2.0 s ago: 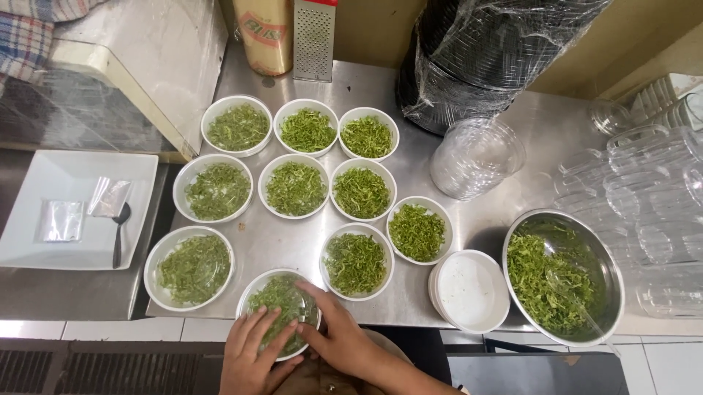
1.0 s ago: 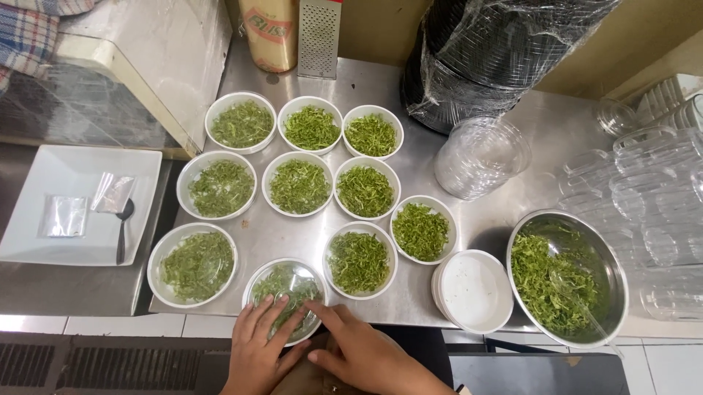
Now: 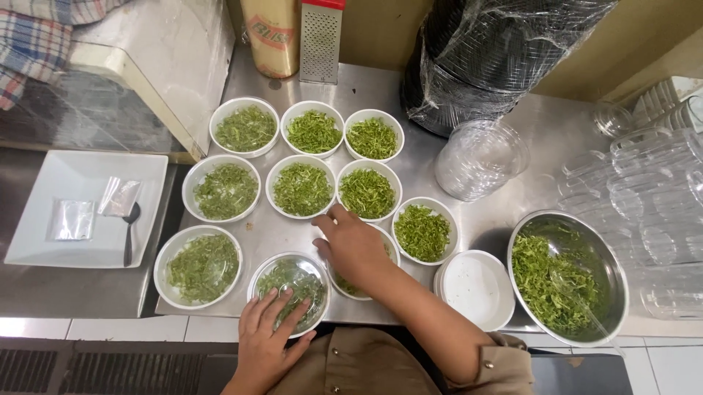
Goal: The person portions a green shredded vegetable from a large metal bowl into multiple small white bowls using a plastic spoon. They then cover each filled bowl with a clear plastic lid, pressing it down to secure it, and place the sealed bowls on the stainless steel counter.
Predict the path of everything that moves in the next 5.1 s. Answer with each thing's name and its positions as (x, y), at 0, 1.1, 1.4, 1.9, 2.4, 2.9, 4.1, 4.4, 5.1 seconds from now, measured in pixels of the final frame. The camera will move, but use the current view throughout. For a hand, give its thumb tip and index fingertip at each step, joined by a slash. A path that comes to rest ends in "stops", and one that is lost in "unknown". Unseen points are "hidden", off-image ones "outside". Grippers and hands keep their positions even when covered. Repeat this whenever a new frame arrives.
lidded white bowl of shredded greens: (289, 294) (288, 291) (289, 289) (291, 279) (288, 258) (294, 231) (295, 196) stops
white bowl of shredded greens: (301, 188) (300, 188) (299, 193) (314, 196) (418, 207) (427, 220) (424, 226) (425, 227) (417, 230)
left hand: (313, 328)/(307, 303) (307, 328)/(300, 311) (308, 323)/(302, 309) (305, 318)/(304, 298) (309, 309)/(302, 278) (315, 277)/(307, 246) (314, 241)/(307, 209) (314, 247)/(310, 215) (168, 217)/(165, 197)
right hand: (316, 242)/(317, 223) (320, 220)/(313, 214) (320, 223)/(313, 219) (332, 234)/(329, 224) (432, 254)/(423, 249) (442, 266)/(434, 261) (439, 272)/(432, 267) stops

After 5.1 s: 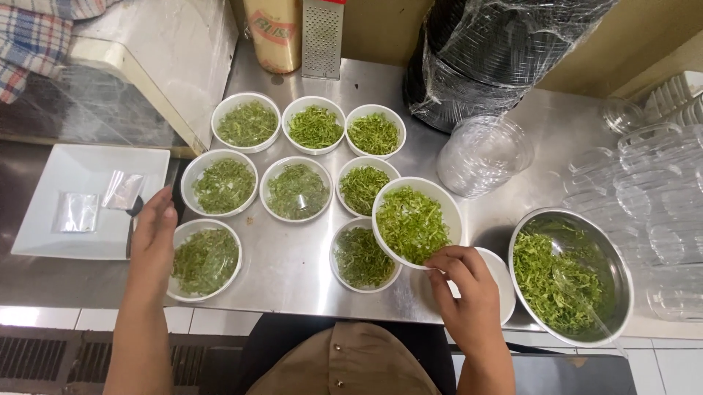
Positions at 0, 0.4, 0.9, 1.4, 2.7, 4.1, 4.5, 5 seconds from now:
white bowl of shredded greens: (416, 223) (415, 223) (417, 224) (414, 226) (350, 269) (316, 274) (310, 274) (325, 278)
clear plastic lid: hidden hidden hidden hidden hidden (490, 144) (505, 137) (480, 213)
left hand: (170, 208)/(168, 188) (177, 187)/(176, 174) (186, 190)/(176, 174) (217, 224)/(178, 190) (314, 280)/(318, 250) (281, 282)/(284, 259) (274, 283)/(275, 259) (289, 274)/(294, 249)
right hand: (436, 269)/(428, 264) (434, 270)/(426, 266) (437, 271)/(429, 266) (434, 273)/(427, 268) (378, 307)/(373, 303) (512, 140)/(542, 119) (538, 131)/(555, 121) (523, 189)/(525, 188)

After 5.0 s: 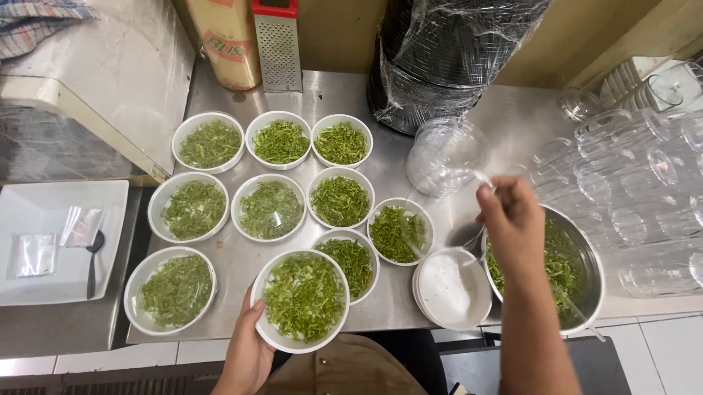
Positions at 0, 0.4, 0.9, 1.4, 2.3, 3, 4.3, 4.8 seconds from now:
white bowl of shredded greens: (300, 300) (322, 300) (347, 289) (347, 290) (344, 287) (335, 285) (359, 313) (338, 283)
clear plastic lid: (445, 219) (436, 260) (405, 248) (354, 275) (345, 282) (336, 281) (359, 307) (338, 279)
left hand: (260, 301)/(266, 273) (281, 295)/(287, 267) (308, 284)/(311, 252) (309, 281)/(316, 251) (290, 278)/(314, 251) (300, 287)/(298, 256) (332, 304)/(324, 264) (319, 300)/(289, 258)
right hand: (483, 193)/(485, 192) (487, 252)/(479, 257) (455, 280)/(448, 273) (399, 305)/(384, 305) (365, 330)/(345, 332) (341, 338)/(352, 280) (385, 293)/(375, 265) (357, 305)/(380, 257)

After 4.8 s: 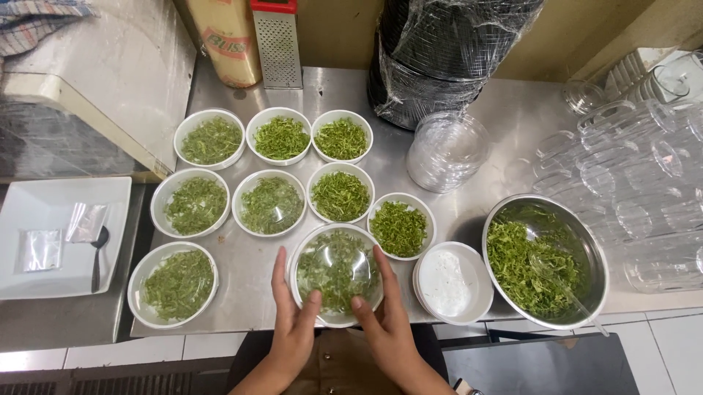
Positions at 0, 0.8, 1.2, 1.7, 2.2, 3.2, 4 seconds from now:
white bowl of shredded greens: (336, 276) (354, 332) (356, 353) (362, 304) (357, 303) (359, 308) (359, 296)
clear plastic lid: (336, 272) (354, 328) (356, 350) (362, 299) (357, 299) (359, 304) (359, 292)
left hand: (317, 293)/(288, 252) (320, 308)/(338, 274) (337, 314)/(365, 296) (334, 301)/(329, 252) (328, 304)/(324, 255) (330, 311)/(325, 256) (337, 315)/(320, 255)
right hand: (355, 298)/(378, 251) (374, 324)/(363, 294) (373, 343)/(358, 319) (383, 300)/(382, 278) (378, 306)/(379, 276) (381, 304)/(380, 278) (381, 304)/(388, 272)

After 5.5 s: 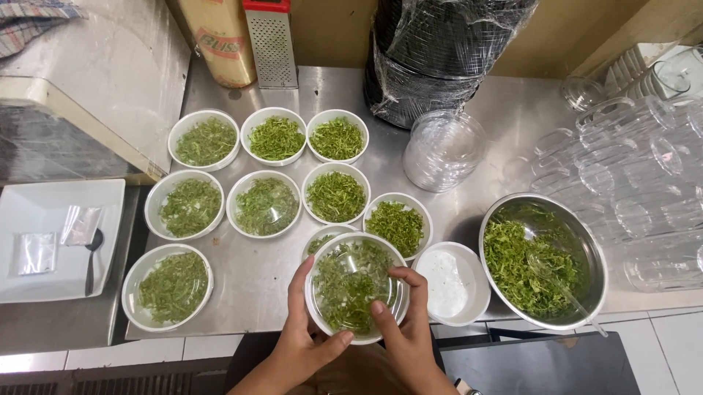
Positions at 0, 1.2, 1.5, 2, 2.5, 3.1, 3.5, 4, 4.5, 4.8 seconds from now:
white bowl of shredded greens: (356, 289) (361, 334) (366, 295) (354, 300) (356, 336) (358, 353) (353, 328) (351, 307) (350, 340) (351, 341)
clear plastic lid: (356, 285) (361, 329) (366, 291) (354, 296) (356, 331) (358, 350) (353, 324) (351, 303) (350, 336) (351, 337)
left hand: (348, 332)/(313, 259) (324, 329)/(327, 268) (344, 332)/(327, 269) (327, 324)/(320, 268) (323, 344)/(337, 286) (324, 352)/(351, 297) (316, 306)/(319, 260) (320, 314)/(313, 260) (312, 315)/(339, 277) (312, 310)/(339, 274)
right hand: (379, 304)/(390, 275) (384, 321)/(382, 288) (389, 297)/(403, 271) (381, 302)/(394, 275) (381, 322)/(381, 290) (380, 336)/(364, 293) (379, 316)/(381, 283) (382, 307)/(390, 274) (379, 325)/(370, 292) (380, 325)/(371, 294)

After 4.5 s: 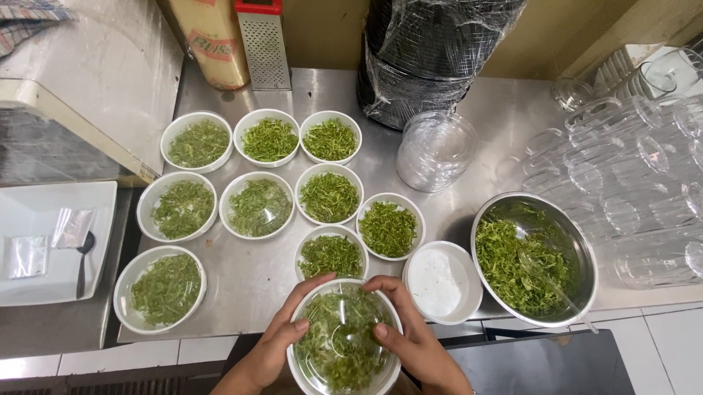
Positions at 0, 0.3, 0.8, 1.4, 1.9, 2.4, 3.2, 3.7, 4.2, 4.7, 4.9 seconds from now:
white bowl of shredded greens: (345, 339) (346, 340) (352, 301) (350, 311) (355, 340) (344, 345) (346, 304) (328, 356) (263, 359) (253, 327) (255, 324)
clear plastic lid: (345, 335) (346, 336) (352, 297) (350, 307) (355, 336) (344, 340) (346, 301) (328, 351) (263, 354) (252, 325) (254, 322)
left hand: (307, 315)/(334, 276) (307, 310)/(334, 274) (338, 343)/(308, 263) (333, 349)/(312, 264) (324, 360)/(341, 280) (309, 324)/(336, 282) (321, 327)/(305, 265) (294, 350)/(313, 296) (215, 340)/(211, 311) (271, 374)/(261, 339) (268, 366)/(261, 336)
right hand: (374, 323)/(365, 292) (375, 324)/(366, 294) (383, 304)/(392, 275) (386, 306)/(388, 277) (391, 321)/(373, 292) (374, 325)/(361, 296) (379, 307)/(389, 276) (349, 336)/(334, 307) (282, 343)/(276, 313) (269, 329)/(275, 292) (266, 333)/(275, 288)

